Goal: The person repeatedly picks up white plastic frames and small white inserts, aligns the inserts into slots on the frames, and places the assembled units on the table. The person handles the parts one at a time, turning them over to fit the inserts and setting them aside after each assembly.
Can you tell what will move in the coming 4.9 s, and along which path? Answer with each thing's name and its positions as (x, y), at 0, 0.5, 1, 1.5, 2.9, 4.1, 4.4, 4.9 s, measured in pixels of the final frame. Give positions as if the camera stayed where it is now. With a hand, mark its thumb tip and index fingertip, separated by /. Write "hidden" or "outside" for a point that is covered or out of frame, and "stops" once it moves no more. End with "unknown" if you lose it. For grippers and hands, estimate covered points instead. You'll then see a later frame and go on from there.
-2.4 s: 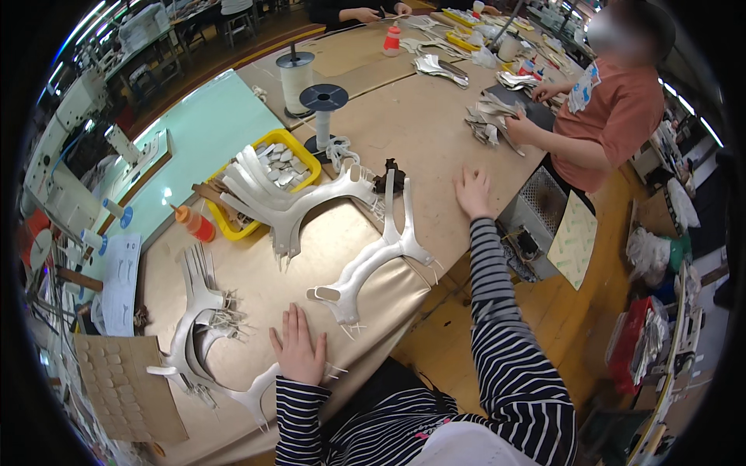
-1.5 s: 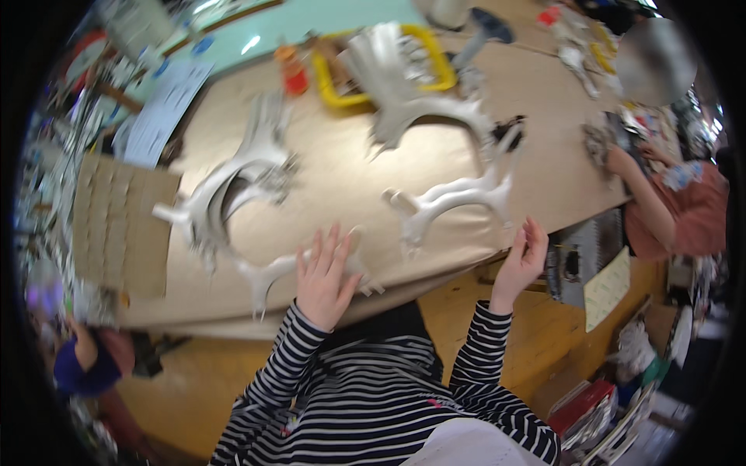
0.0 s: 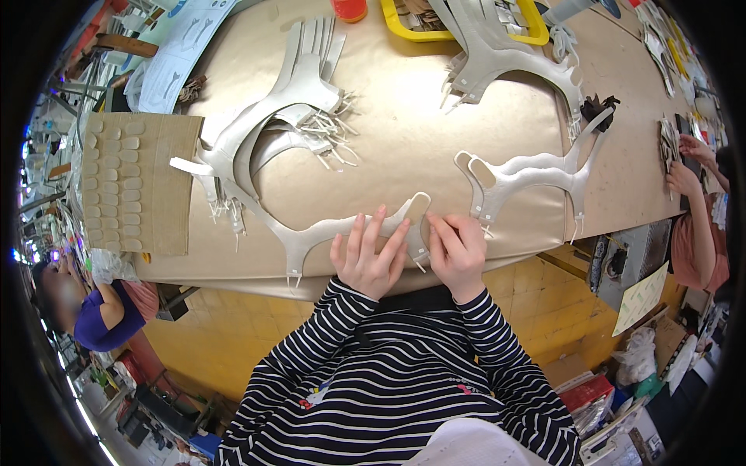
left hand: (399, 243)/(403, 219) (391, 238)/(391, 212) (379, 235)/(375, 209) (372, 236)/(368, 208) (368, 234)/(371, 209) stops
right hand: (436, 226)/(431, 215) (436, 224)/(442, 211) (640, 151)/(662, 156) (632, 142)/(652, 146) (633, 152)/(640, 138) (622, 144)/(618, 148) (623, 144)/(618, 149) (613, 167)/(607, 172)

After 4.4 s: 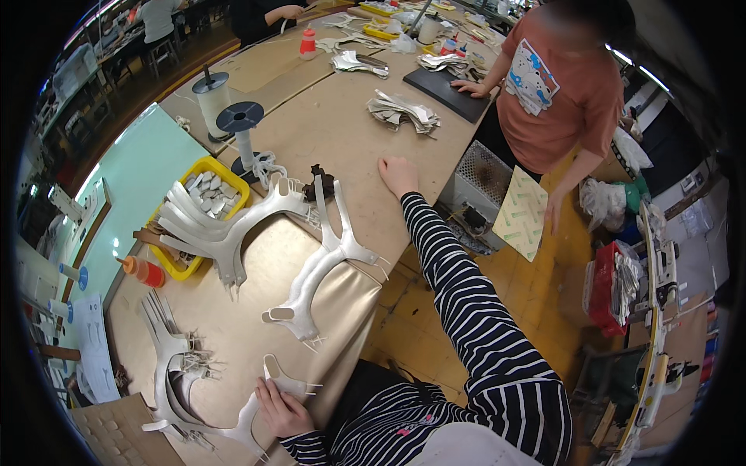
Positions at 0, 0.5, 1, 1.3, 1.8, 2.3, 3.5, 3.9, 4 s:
left hand: (279, 396)/(266, 381) (282, 395)/(268, 381) (299, 392)/(287, 379) (298, 390)/(290, 380) (300, 387)/(283, 372) (302, 388)/(285, 373) (304, 387)/(286, 375) (294, 388)/(272, 376) (291, 390)/(270, 378)
right hand: (381, 160)/(385, 166) (386, 186)/(390, 191) (349, 296)/(346, 292) (307, 366)/(293, 358) (307, 368)/(279, 350) (315, 381)/(282, 363) (325, 395)/(294, 373) (305, 398)/(288, 376) (302, 396)/(286, 370)

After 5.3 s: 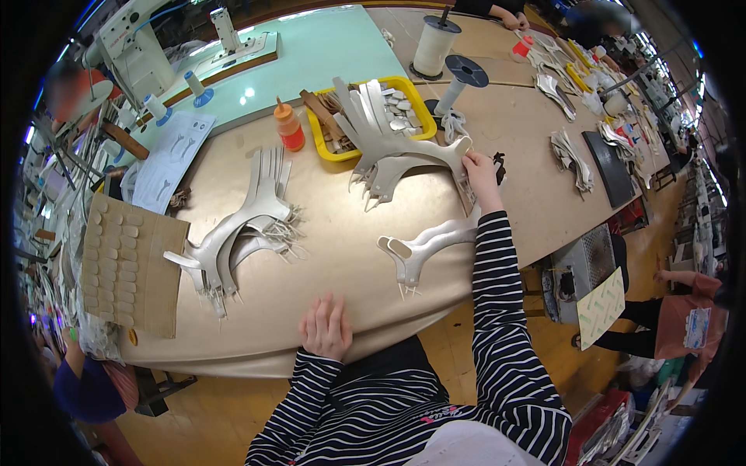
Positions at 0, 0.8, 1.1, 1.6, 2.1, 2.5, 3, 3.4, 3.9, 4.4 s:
white Y-shaped frame piece: (410, 160) (395, 144) (403, 139) (399, 155) (407, 184) (401, 183) (410, 217) (436, 164) (421, 160) (421, 160)
left hand: (340, 316)/(339, 299) (326, 307)/(324, 295) (325, 305)/(322, 292) (330, 309)/(330, 296) (342, 314)/(341, 299) (346, 314)/(346, 300) (348, 314)/(346, 299) (347, 314)/(346, 300) (343, 316)/(343, 301) (339, 318)/(336, 300)
right hand: (462, 155)/(460, 155) (438, 152)/(432, 143) (446, 152)/(440, 143) (439, 162)/(431, 151) (429, 183)/(424, 173) (426, 185)/(419, 178) (423, 196)/(412, 188) (490, 171)/(491, 166) (470, 172)/(482, 144) (341, 329)/(323, 316)

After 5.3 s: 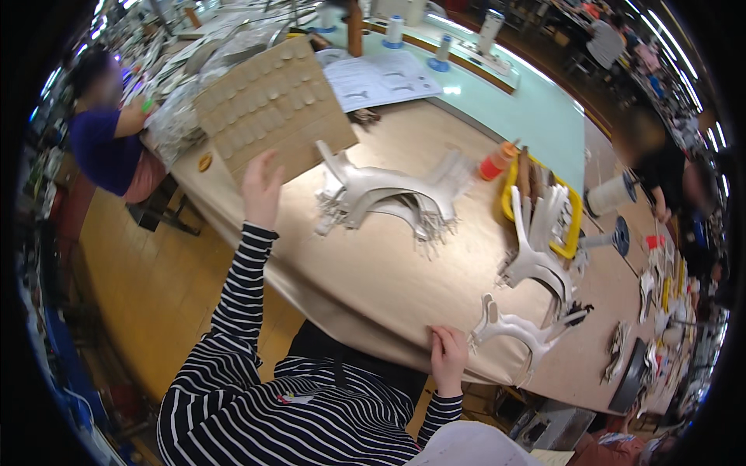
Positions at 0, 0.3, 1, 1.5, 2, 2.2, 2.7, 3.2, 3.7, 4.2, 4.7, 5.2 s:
white Y-shaped frame piece: (393, 178) (393, 178) (384, 179) (384, 272) (398, 293) (387, 271) (392, 291) (392, 290) (390, 290) (385, 289) (393, 292) (382, 289)
small oval beige insert: hidden hidden hidden hidden hidden hidden (217, 157) (229, 149) (230, 161) (206, 161) (410, 336) (470, 338)
left hand: (283, 172)/(277, 157) (332, 199)/(326, 183) (368, 195)/(365, 184) (355, 308)/(361, 296) (344, 319)/(355, 311) (335, 310)/(341, 299) (248, 176)/(231, 158) (233, 149)/(226, 149) (240, 160)/(234, 154) (215, 159)/(211, 156) (389, 343)/(401, 353) (420, 311)/(432, 302)
right hand: (433, 334)/(432, 327) (433, 321)/(432, 314) (436, 318)/(435, 312) (444, 329)/(455, 317) (433, 255)/(483, 226) (441, 282)/(453, 263) (446, 324)/(467, 297) (456, 334)/(475, 308) (426, 327)/(433, 305) (421, 335)/(425, 317) (420, 330)/(412, 337) (461, 339)/(458, 337)

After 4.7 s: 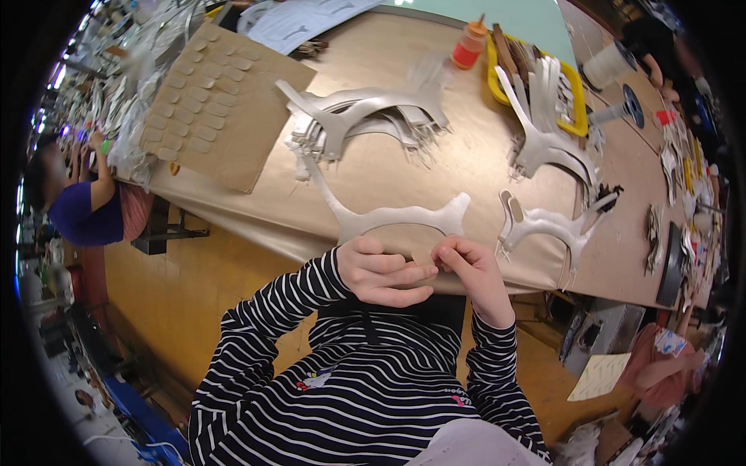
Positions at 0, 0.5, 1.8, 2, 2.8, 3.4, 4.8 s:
white Y-shaped frame piece: (396, 216) (384, 216) (374, 222) stops
small oval beige insert: (427, 261) (498, 246) (455, 213) stops
left hand: (408, 275)/(423, 284) (434, 229)/(444, 215) (447, 211)/(438, 213) (448, 211)/(437, 214) (449, 211)/(436, 213) (449, 210)/(438, 212) (441, 241)/(455, 218)
right hand: (438, 250)/(432, 261) (488, 249)/(485, 248) (459, 221)/(460, 227) (458, 221)/(460, 227) (459, 220)/(461, 229) (457, 234)/(461, 208) (465, 232)/(461, 206)

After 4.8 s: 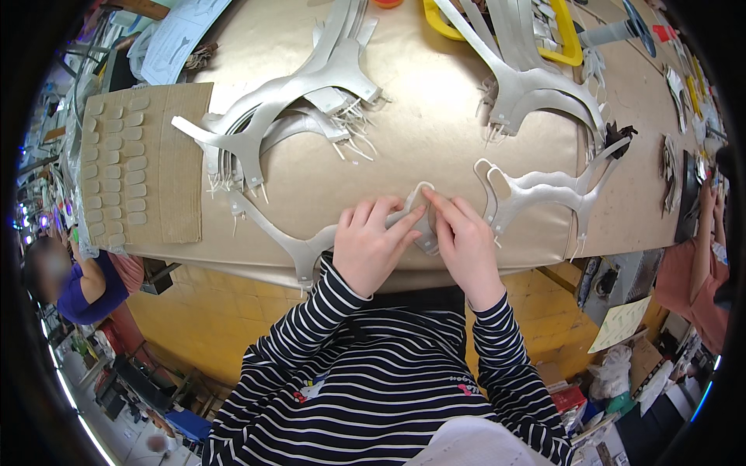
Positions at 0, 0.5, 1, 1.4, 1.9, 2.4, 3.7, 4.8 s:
white Y-shaped frame piece: (328, 235) (329, 233) (331, 233) (329, 245) (333, 256) (336, 261) (511, 224) (542, 188)
white Y-shaped frame piece: (277, 99) (277, 99) (277, 99) (277, 99) (277, 99) (277, 99) (277, 99) (298, 175)
small oval beige insert: (421, 198) (421, 201) (420, 199) (417, 200) (427, 239) (429, 233) (594, 204) hidden
left hand: (412, 236)/(423, 206) (410, 213)/(401, 183) (409, 213)/(401, 179) (406, 236)/(393, 200) (426, 260)/(405, 253) (427, 253)/(410, 246) (297, 156)/(294, 139) (270, 205)/(259, 185)
right hand: (440, 219)/(428, 189) (450, 209)/(442, 187) (432, 222)/(427, 193) (431, 260)/(441, 222) (431, 242)/(430, 241) (431, 248)/(428, 240) (586, 224)/(585, 224) (568, 200)/(574, 183)

